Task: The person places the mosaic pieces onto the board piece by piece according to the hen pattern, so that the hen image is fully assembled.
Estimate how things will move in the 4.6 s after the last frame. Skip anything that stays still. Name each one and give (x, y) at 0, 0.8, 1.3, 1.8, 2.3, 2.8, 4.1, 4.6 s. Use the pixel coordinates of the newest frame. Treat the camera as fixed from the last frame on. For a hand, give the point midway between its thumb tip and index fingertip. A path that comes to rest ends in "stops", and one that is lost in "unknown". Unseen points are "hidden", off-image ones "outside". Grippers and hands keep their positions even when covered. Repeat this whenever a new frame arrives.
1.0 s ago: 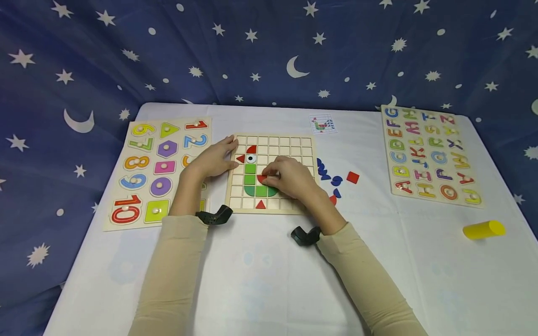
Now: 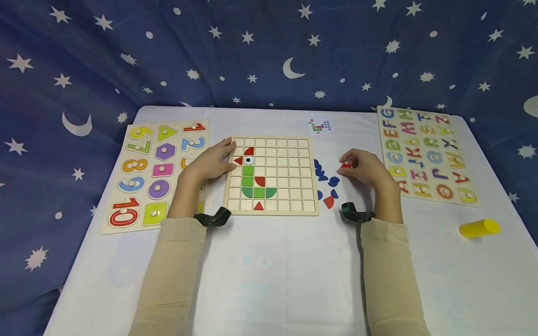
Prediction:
red square mosaic piece: (346, 165) (344, 162) (339, 159) (326, 155) (286, 167) (272, 177) (271, 181) (271, 182)
right hand: (339, 169) (342, 164) (341, 159) (328, 154) (288, 165) (274, 173) (272, 180) (289, 170)

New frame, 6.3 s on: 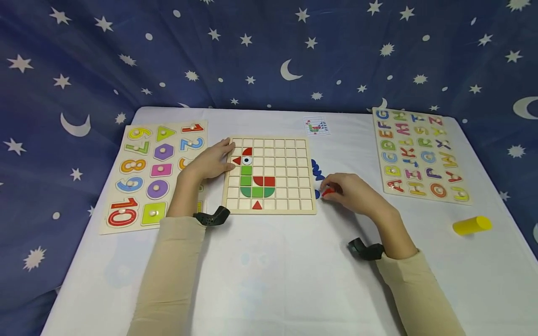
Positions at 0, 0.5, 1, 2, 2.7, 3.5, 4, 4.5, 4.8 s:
red quarter-circle mosaic piece: (328, 191) (302, 174) (284, 173) (281, 178) stops
right hand: (321, 195) (295, 179) (280, 174) (281, 175) (280, 179) stops

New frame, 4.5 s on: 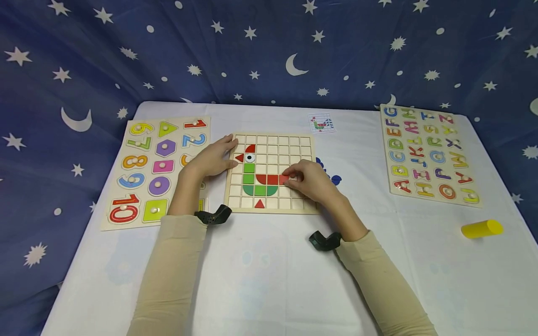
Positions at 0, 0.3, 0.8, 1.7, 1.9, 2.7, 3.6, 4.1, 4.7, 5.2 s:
blue half-circle mosaic piece: hidden hidden hidden hidden hidden (321, 171) (321, 170) (324, 164) (295, 170) (286, 171)
right hand: (283, 179) (282, 180) (282, 179) (322, 168) (324, 170) (325, 172) (321, 174) (322, 164) (295, 167) (284, 168)

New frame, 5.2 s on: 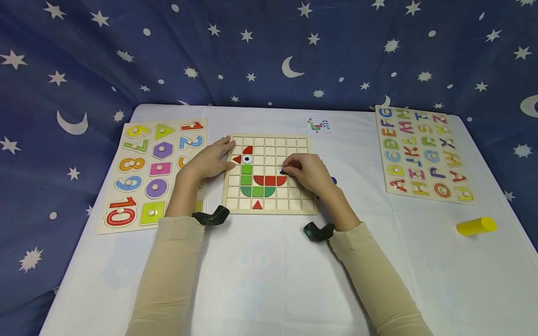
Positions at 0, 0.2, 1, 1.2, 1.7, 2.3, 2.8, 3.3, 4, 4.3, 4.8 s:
blue half-circle mosaic piece: hidden hidden hidden hidden (317, 164) (320, 164) (322, 163) (303, 160) (292, 163) stops
right hand: (282, 169) (282, 170) (281, 171) (280, 171) (310, 161) (317, 167) (322, 165) (303, 161) (292, 161) stops

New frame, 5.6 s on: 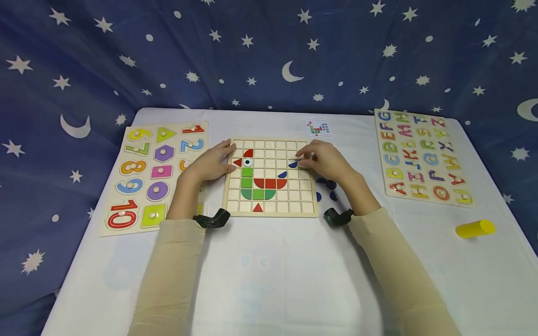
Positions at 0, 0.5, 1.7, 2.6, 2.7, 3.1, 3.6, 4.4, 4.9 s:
blue half-circle mosaic piece: (315, 164) (315, 164) (315, 163) (315, 160) (315, 160) (319, 163) (321, 164) (300, 164) (304, 165)
right hand: (297, 161) (314, 166) (313, 165) (313, 161) (313, 162) (317, 164) (319, 166) (301, 167) (303, 168)

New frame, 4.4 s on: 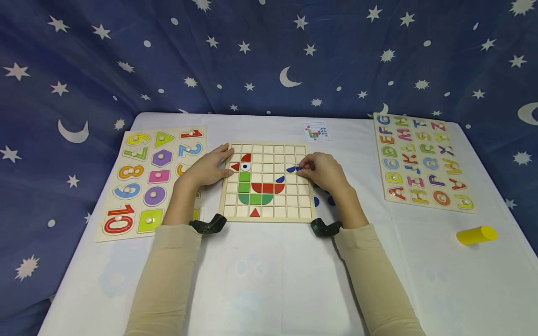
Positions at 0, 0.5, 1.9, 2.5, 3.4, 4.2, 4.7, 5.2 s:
blue half-circle mosaic piece: (319, 185) (319, 185) (319, 185) (318, 178) (314, 171) (293, 179) stops
right hand: (299, 171) (300, 172) (318, 180) (319, 180) (312, 173) (292, 177) stops

